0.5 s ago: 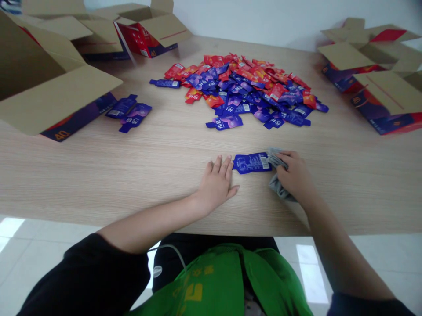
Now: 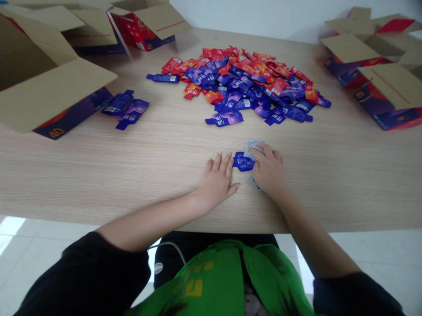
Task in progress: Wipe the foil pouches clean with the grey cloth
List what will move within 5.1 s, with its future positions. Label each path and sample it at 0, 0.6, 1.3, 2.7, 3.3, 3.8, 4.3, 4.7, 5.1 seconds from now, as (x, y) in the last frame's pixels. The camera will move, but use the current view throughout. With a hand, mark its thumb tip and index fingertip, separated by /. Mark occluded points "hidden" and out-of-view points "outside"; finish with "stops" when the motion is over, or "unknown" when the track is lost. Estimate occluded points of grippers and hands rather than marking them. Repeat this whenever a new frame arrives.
grey cloth: (254, 159) (248, 164) (272, 167) (276, 178) (250, 162) (267, 168) (251, 164) (266, 167) (247, 164)
right hand: (257, 163)/(248, 150) (253, 162)/(242, 149) (275, 163)/(265, 152) (279, 174)/(268, 167) (246, 165)/(246, 151) (269, 165)/(261, 151) (253, 172)/(243, 157) (270, 166)/(260, 151) (250, 173)/(239, 161)

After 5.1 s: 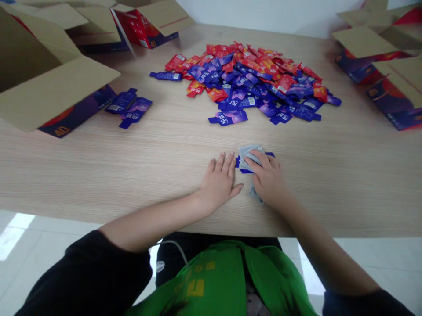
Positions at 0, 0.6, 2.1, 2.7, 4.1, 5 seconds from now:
grey cloth: (251, 164) (271, 171) (279, 171) (265, 169) (286, 176) (246, 159)
purple foil pouch: (253, 163) (254, 163) (255, 161) (251, 162) (257, 147) (244, 164)
left hand: (241, 185)/(235, 160) (241, 185)/(234, 160) (241, 185)/(234, 160) (241, 185)/(234, 160) (235, 154)/(239, 151) (233, 178)/(235, 161)
right hand: (253, 174)/(242, 161) (274, 170)/(261, 157) (281, 168)/(274, 155) (268, 173)/(259, 158) (285, 171)/(277, 157) (249, 162)/(240, 149)

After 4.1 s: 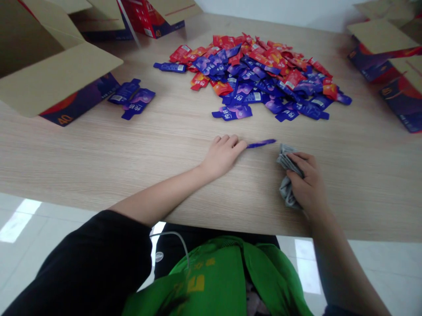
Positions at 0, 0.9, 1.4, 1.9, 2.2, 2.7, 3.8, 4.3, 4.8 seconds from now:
grey cloth: (289, 175) (248, 156) (271, 163) (243, 158) (268, 163) (245, 162) (263, 164) (268, 163) (277, 169)
purple foil pouch: (260, 144) (246, 160) (253, 157) stops
left hand: (237, 150)/(242, 148) (234, 174)/(237, 157) (235, 179)/(238, 160) (233, 177)/(235, 161) (232, 175)/(237, 161) stops
right hand: (288, 169)/(281, 155) (251, 159)/(243, 145) (271, 167)/(267, 151) (245, 164)/(237, 149) (270, 168)/(264, 152) (250, 170)/(238, 158) (267, 167)/(257, 152) (269, 158)/(257, 145) (280, 164)/(269, 153)

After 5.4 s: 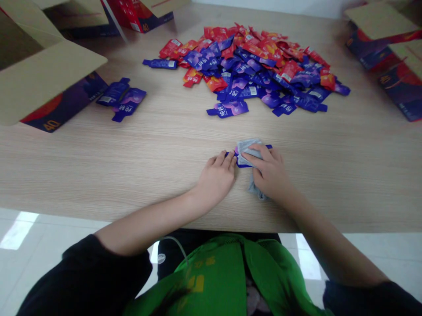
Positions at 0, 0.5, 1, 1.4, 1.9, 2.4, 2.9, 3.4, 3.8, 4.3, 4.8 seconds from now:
grey cloth: (251, 162) (279, 171) (263, 169) (284, 170) (254, 158) (255, 160) (212, 146) (237, 150) (273, 161) (239, 144) (261, 152)
purple foil pouch: (252, 155) (254, 155) (250, 156) (254, 155) (248, 156) (237, 152) (134, 107) (127, 106) stops
purple foil pouch: (230, 109) (230, 109) (230, 109) (230, 109) (230, 109) (230, 109) (230, 109) (230, 109) (236, 128) (238, 150) (244, 148)
left hand: (231, 171)/(234, 159) (230, 170)/(234, 158) (229, 169)/(235, 159) (230, 170)/(235, 158) (229, 169)/(235, 159) (242, 166)/(246, 149) (154, 117)/(141, 106) (192, 119)/(192, 100) (226, 146)/(230, 130) (232, 164)/(230, 144) (235, 167)/(232, 144)
right hand: (254, 167)/(239, 156) (282, 163)/(266, 155) (266, 171)/(250, 165) (284, 162)/(274, 149) (252, 161)/(250, 143) (256, 152)/(248, 139) (210, 139)/(198, 128) (232, 142)/(223, 130) (266, 151)/(260, 140) (238, 146)/(234, 132) (265, 152)/(260, 134)

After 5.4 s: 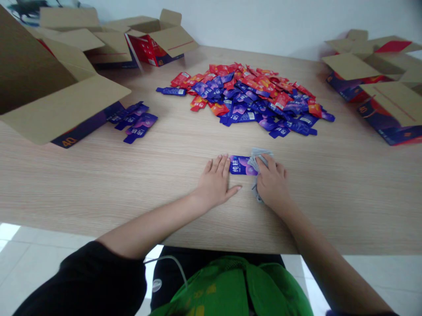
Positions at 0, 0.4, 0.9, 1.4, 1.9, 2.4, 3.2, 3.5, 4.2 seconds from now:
grey cloth: (258, 169) (239, 168) (262, 174) (235, 163) (268, 174) (247, 168) (248, 170) (259, 176) (236, 162)
right hand: (260, 174)/(254, 158) (244, 166)/(235, 155) (265, 177)/(254, 164) (240, 167)/(230, 156) (272, 172)/(262, 161) (250, 172)/(238, 161) (253, 172)/(237, 162) (262, 177)/(248, 167) (239, 168)/(230, 155)

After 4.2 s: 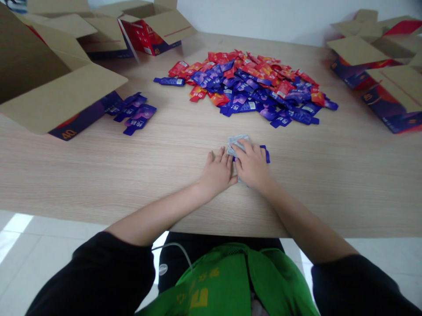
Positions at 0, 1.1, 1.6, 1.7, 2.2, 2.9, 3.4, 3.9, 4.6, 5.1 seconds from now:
grey cloth: (237, 153) (245, 155) (268, 156) (257, 153) (262, 159) (247, 155) (270, 163) (251, 160) (248, 155) (263, 159)
right hand: (240, 159)/(231, 146) (246, 159)/(239, 145) (268, 154)/(258, 142) (259, 154)/(249, 138) (263, 161)/(255, 147) (250, 165)/(240, 151) (274, 163)/(262, 151) (258, 172)/(242, 162) (253, 157)/(242, 141) (264, 161)/(260, 146)

